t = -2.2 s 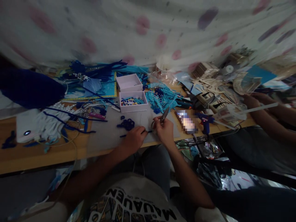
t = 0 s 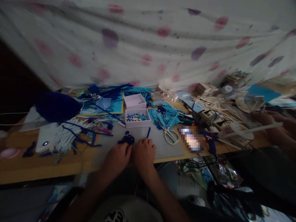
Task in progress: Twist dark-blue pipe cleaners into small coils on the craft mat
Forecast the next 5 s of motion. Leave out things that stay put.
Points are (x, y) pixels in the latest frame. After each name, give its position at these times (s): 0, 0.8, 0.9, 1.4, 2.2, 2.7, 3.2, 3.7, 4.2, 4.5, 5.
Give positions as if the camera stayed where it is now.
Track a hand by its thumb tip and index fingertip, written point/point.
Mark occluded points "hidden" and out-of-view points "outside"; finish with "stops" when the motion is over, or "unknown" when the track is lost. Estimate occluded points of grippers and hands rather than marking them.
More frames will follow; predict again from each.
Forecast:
long dark-blue pipe cleaner: (110, 114) (110, 114) (110, 114) (110, 113) (99, 93) (96, 92) (145, 154) (161, 168) (167, 169) (170, 165) (157, 142)
left hand: (129, 147)/(129, 153) (101, 124)/(103, 123) (100, 123)/(103, 124) (101, 103)/(96, 107) (87, 74)/(89, 78) (50, 15)/(63, 19) (149, 139)/(153, 141) (156, 139)/(158, 141) unknown
right hand: (139, 145)/(139, 145) (164, 139)/(164, 142) (163, 139)/(162, 142) (144, 137)/(147, 140) (146, 138)/(147, 140) (145, 137)/(146, 140) (153, 142)/(151, 145) (161, 152)/(158, 160) (168, 154)/(163, 156) (170, 149)/(166, 143) (159, 147)/(154, 148)

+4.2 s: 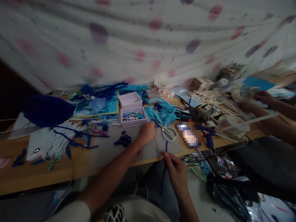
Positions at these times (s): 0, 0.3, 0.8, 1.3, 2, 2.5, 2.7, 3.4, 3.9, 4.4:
long dark-blue pipe cleaner: (165, 168) (167, 163) (152, 142) (151, 146) (151, 151) (151, 148) (151, 149) (151, 152) (150, 150) (151, 149)
right hand: (165, 152)/(160, 154) (166, 148)/(162, 141) (154, 146)/(150, 148) (153, 150)/(149, 152) (151, 153)/(147, 150) (152, 152)/(149, 151) (152, 153)/(151, 150) (152, 154)/(150, 152) (151, 152)/(150, 153) (152, 151)/(150, 152)

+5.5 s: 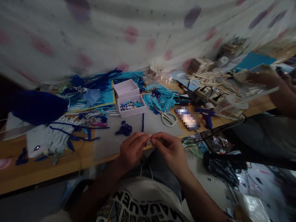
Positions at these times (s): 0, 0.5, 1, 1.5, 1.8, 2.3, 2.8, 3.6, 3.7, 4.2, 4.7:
left hand: (146, 140)/(153, 137) (146, 137)/(151, 139) (148, 141)/(152, 137) (146, 137)/(150, 137) (145, 137)/(149, 138) (146, 142)/(149, 140) (146, 140)/(148, 142) (144, 140)/(149, 133) (143, 141)/(150, 133) (139, 139)/(147, 134) (144, 137)/(149, 138)
right hand: (150, 139)/(150, 141) (149, 141)/(148, 144) (151, 140)/(149, 141) (150, 140)/(145, 144) (149, 141)/(144, 144) (149, 142)/(146, 147) (149, 144)/(144, 149) (147, 139)/(143, 139) (147, 140)/(143, 139) (146, 141)/(144, 140) (147, 141)/(143, 143)

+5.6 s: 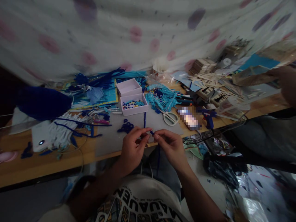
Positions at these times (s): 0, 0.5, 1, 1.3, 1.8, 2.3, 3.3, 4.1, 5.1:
long dark-blue pipe cleaner: (158, 150) (157, 146) (161, 127) (187, 137) (149, 135) (151, 132) (146, 131) (145, 133) (146, 142)
left hand: (151, 135)/(153, 129) (155, 147)/(157, 145) (152, 146)/(152, 143) (147, 136)/(150, 135) (149, 133)/(147, 132) (148, 136)/(148, 128) (143, 137)/(142, 129) (141, 133)/(143, 131) (144, 141)/(144, 144)
right hand: (154, 135)/(153, 137) (155, 145)/(153, 147) (155, 138)/(153, 140) (152, 139)/(150, 140) (151, 138)/(149, 138) (153, 134)/(152, 135) (148, 134)/(146, 135) (147, 135)/(145, 135) (145, 143)/(146, 146)

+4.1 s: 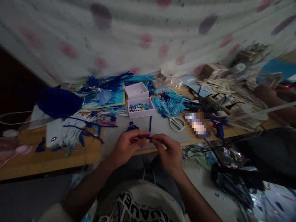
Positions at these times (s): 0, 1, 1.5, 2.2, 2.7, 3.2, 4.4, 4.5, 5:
long dark-blue pipe cleaner: (150, 138) (150, 147) (163, 175) (169, 181) (171, 182) (172, 184) (147, 162) (146, 161) (144, 152)
left hand: (145, 138)/(148, 136) (149, 146)/(149, 149) (144, 143)/(151, 141) (141, 155)/(148, 150) (146, 152)/(150, 149) (150, 151)/(150, 152) (144, 158)/(143, 165) (144, 155)/(143, 163) (137, 133)/(136, 134)
right hand: (152, 140)/(150, 140) (149, 148)/(150, 151) (152, 146)/(153, 151) (146, 153)/(147, 159) (151, 152)/(151, 158) (150, 155)/(150, 161) (147, 163)/(150, 171) (147, 159)/(148, 167) (151, 133)/(148, 131)

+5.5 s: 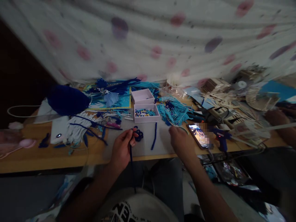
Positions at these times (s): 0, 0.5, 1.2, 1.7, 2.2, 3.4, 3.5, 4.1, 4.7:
long dark-blue pipe cleaner: (131, 159) (141, 153) (147, 162) (135, 146) (129, 141) (159, 163) (160, 164) (164, 162) (160, 162)
blue hot glue gun: (222, 137) (222, 137) (222, 137) (222, 137) (222, 137) (222, 137) (222, 137) (248, 147) (197, 154)
left hand: (136, 131)/(136, 131) (146, 128)/(147, 129) (148, 127)/(149, 127) (146, 121)/(144, 124) (143, 114)/(142, 118) (174, 142)/(169, 141) (174, 143)/(170, 141) (176, 142)/(172, 141) (174, 142)/(170, 143)
right hand: (172, 134)/(169, 135) (146, 162)/(147, 168) (146, 169)/(147, 173) (173, 136)/(171, 139) (160, 126)/(158, 128) (231, 147)/(235, 147) (227, 143)/(234, 143) (235, 148)/(230, 151) (193, 158)/(192, 162)

